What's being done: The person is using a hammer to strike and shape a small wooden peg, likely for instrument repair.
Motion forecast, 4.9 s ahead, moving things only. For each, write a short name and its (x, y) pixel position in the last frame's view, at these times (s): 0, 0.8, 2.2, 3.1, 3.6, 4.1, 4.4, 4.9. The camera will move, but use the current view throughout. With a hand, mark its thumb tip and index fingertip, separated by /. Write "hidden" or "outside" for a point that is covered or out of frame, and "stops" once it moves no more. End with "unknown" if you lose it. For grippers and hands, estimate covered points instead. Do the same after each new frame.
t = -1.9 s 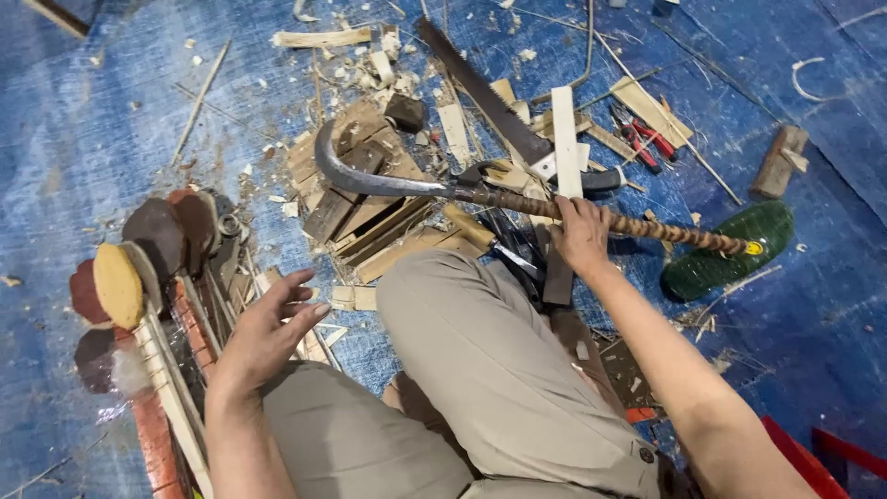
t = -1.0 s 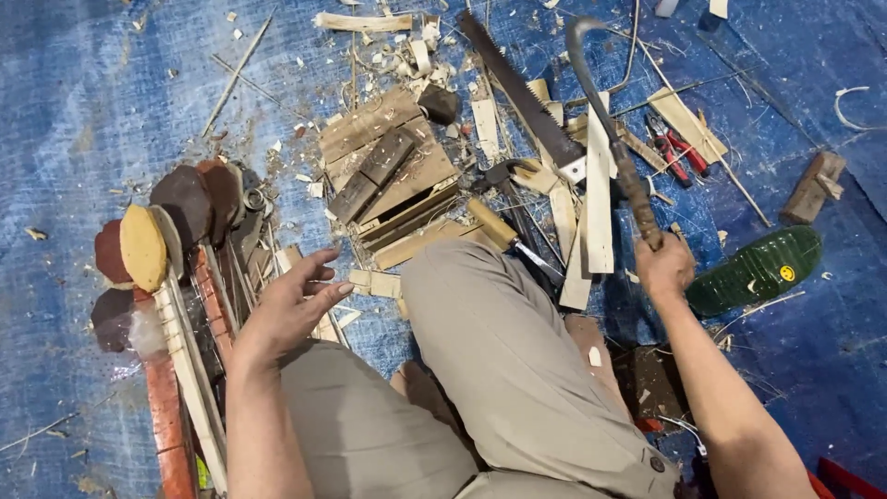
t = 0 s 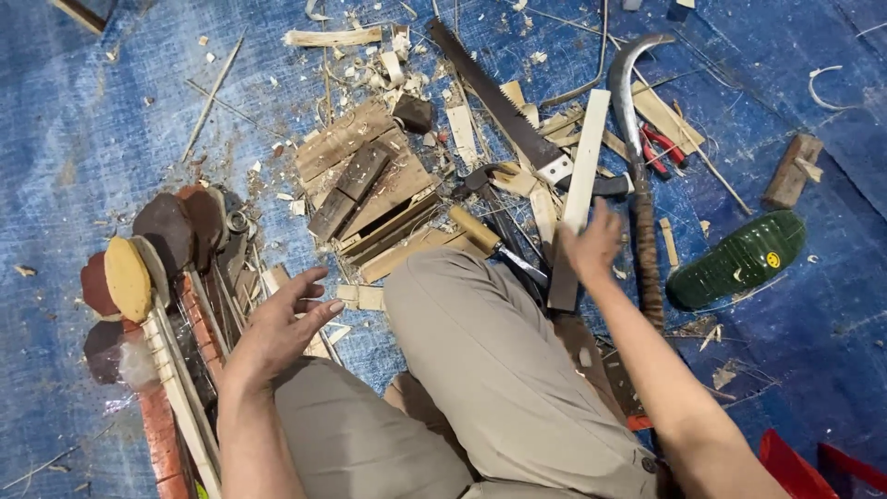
long pale wooden slat: (585, 166) (652, 184) stops
pruning saw with dark handle: (513, 122) (519, 125) (513, 151) stops
wooden-handled chisel: (485, 238) (485, 238) (485, 238) (358, 278) (383, 258) (400, 238) (411, 230) (410, 237)
black claw hammer: (504, 225) (504, 225) (504, 225) (504, 225) (490, 217) (708, 156) outside (429, 336)
left hand: (341, 307)/(324, 273) (335, 309)/(320, 277) (348, 291)/(333, 262) (347, 261)/(301, 241) (387, 250)/(362, 237) (418, 241)/(399, 224) (420, 246)/(406, 216) (421, 244)/(405, 218)
right hand: (562, 226)/(598, 197) (593, 211)/(592, 184) (590, 64)/(604, 76) (564, 230)/(571, 223) (549, 227)/(556, 217) (719, 40)/(708, 33) (544, 214)/(552, 217) (527, 280)/(527, 274)

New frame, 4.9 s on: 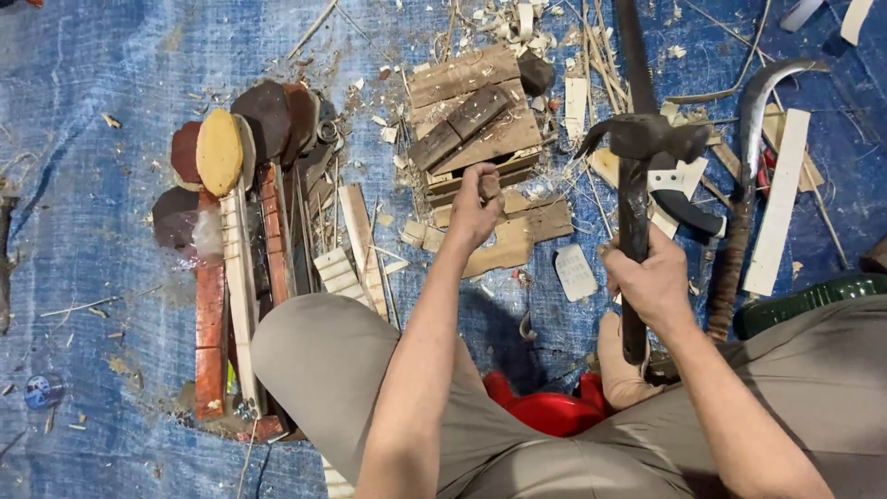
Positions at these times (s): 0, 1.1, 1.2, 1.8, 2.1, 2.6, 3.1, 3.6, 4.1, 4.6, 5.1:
black claw hammer: (633, 222) (633, 242) (632, 243) (628, 246) (623, 250) (621, 250) (620, 249) (619, 250) (616, 251) (602, 268) (599, 268)
left hand: (500, 198)/(491, 169) (491, 189)/(473, 163) (491, 192)/(476, 163) (506, 202)/(503, 169) (522, 201)/(507, 177) (509, 203)/(501, 174) (511, 205)/(503, 174) stops
right hand: (610, 257)/(612, 250) (603, 251)/(610, 247) (602, 251)/(610, 246) (600, 254)/(607, 251) (598, 258)/(605, 253) (595, 257)/(603, 254) (597, 259)/(603, 255) (595, 260)/(601, 258) (593, 263)/(597, 260) (582, 276)/(584, 271) (582, 276)/(583, 271)

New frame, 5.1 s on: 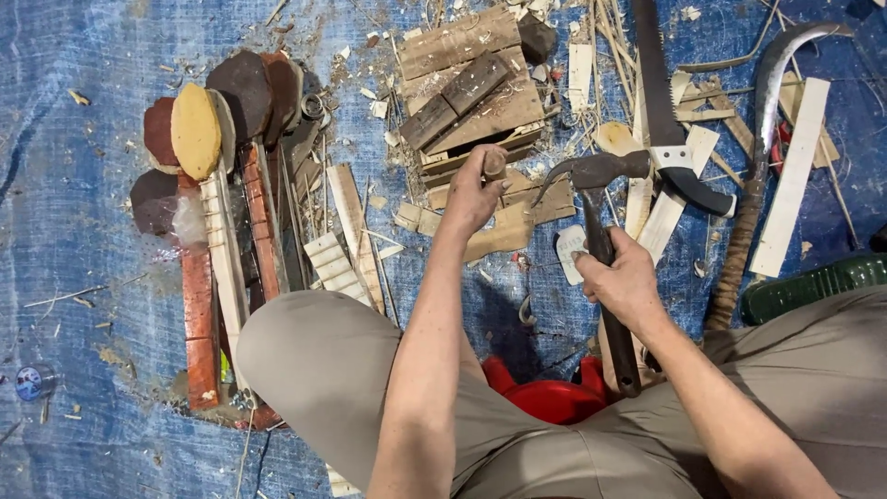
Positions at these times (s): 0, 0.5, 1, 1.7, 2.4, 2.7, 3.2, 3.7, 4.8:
black claw hammer: (601, 254) (600, 250) (584, 233) (561, 242) (560, 226) (827, 190) (593, 252) (605, 256) (598, 259)
right hand: (581, 259)/(583, 253) (580, 258)/(583, 253) (568, 251)/(563, 243) (519, 221)/(539, 231) (529, 233)/(533, 217) (748, 135)/(821, 115) (562, 255)/(573, 260) (576, 259)/(588, 263) (571, 263)/(583, 265)

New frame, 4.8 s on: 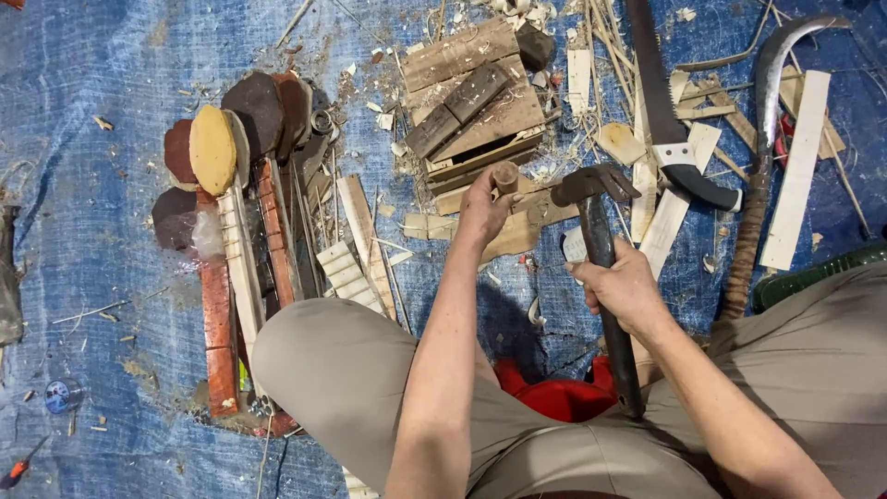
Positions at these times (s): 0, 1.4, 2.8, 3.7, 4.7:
black claw hammer: (601, 263) (591, 266) (601, 216) (622, 260) (609, 265)
left hand: (517, 196)/(507, 166) (521, 193)/(514, 168) (516, 197)/(513, 178) (502, 195)/(486, 172) (508, 208)/(499, 180)
right hand: (575, 268)/(587, 270) (569, 273)/(574, 273) (554, 222)/(579, 237) (586, 254)/(604, 257) (578, 258)/(593, 259)

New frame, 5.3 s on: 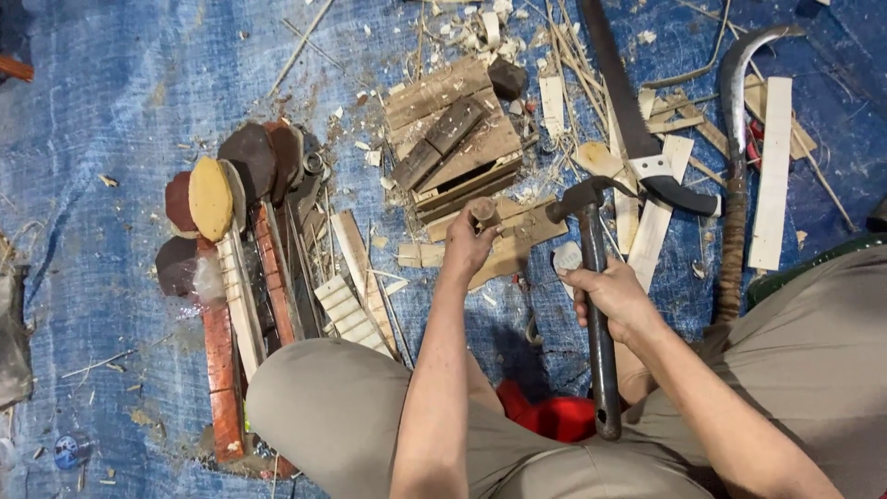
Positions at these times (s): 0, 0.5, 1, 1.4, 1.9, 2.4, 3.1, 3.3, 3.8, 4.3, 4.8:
black claw hammer: (596, 281) (597, 281) (595, 282) (595, 282) (594, 284) (592, 285) (640, 206) (565, 238) (696, 202) (578, 269) (611, 280)
left hand: (496, 230)/(487, 205) (499, 228)/(490, 202) (499, 229)/(490, 204) (499, 232)/(490, 204) (498, 233)/(490, 206) (501, 231)/(494, 206) (499, 230)/(503, 197) (509, 223)/(502, 198) (511, 225)/(498, 202) (502, 219)/(493, 197) (502, 231)/(493, 208)
right hand: (565, 274)/(578, 277) (566, 275)/(580, 275) (566, 275)/(580, 276) (565, 276)/(580, 277) (564, 277)/(578, 277) (562, 277)/(576, 278) (552, 224)/(585, 200) (523, 242)/(565, 235) (613, 180)/(656, 178) (547, 284)/(561, 281) (580, 285)/(592, 283)

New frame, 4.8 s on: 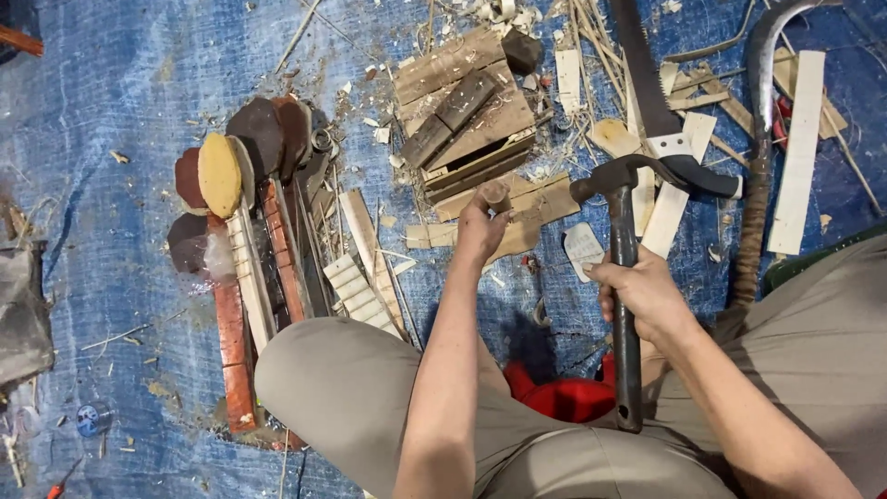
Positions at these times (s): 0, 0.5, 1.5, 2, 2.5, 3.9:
black claw hammer: (624, 266) (618, 267) (595, 253) (577, 240) (716, 219) (621, 260)
left hand: (512, 215)/(503, 191) (512, 220)/(504, 196) (518, 217)/(512, 213) (516, 213)/(507, 202) (525, 210)/(515, 196) (516, 221)/(507, 199)
right hand: (591, 271)/(603, 269) (586, 270)/(599, 269) (563, 278)/(575, 273) (555, 249)/(568, 238) (690, 149)/(711, 164) (589, 261)/(600, 261)

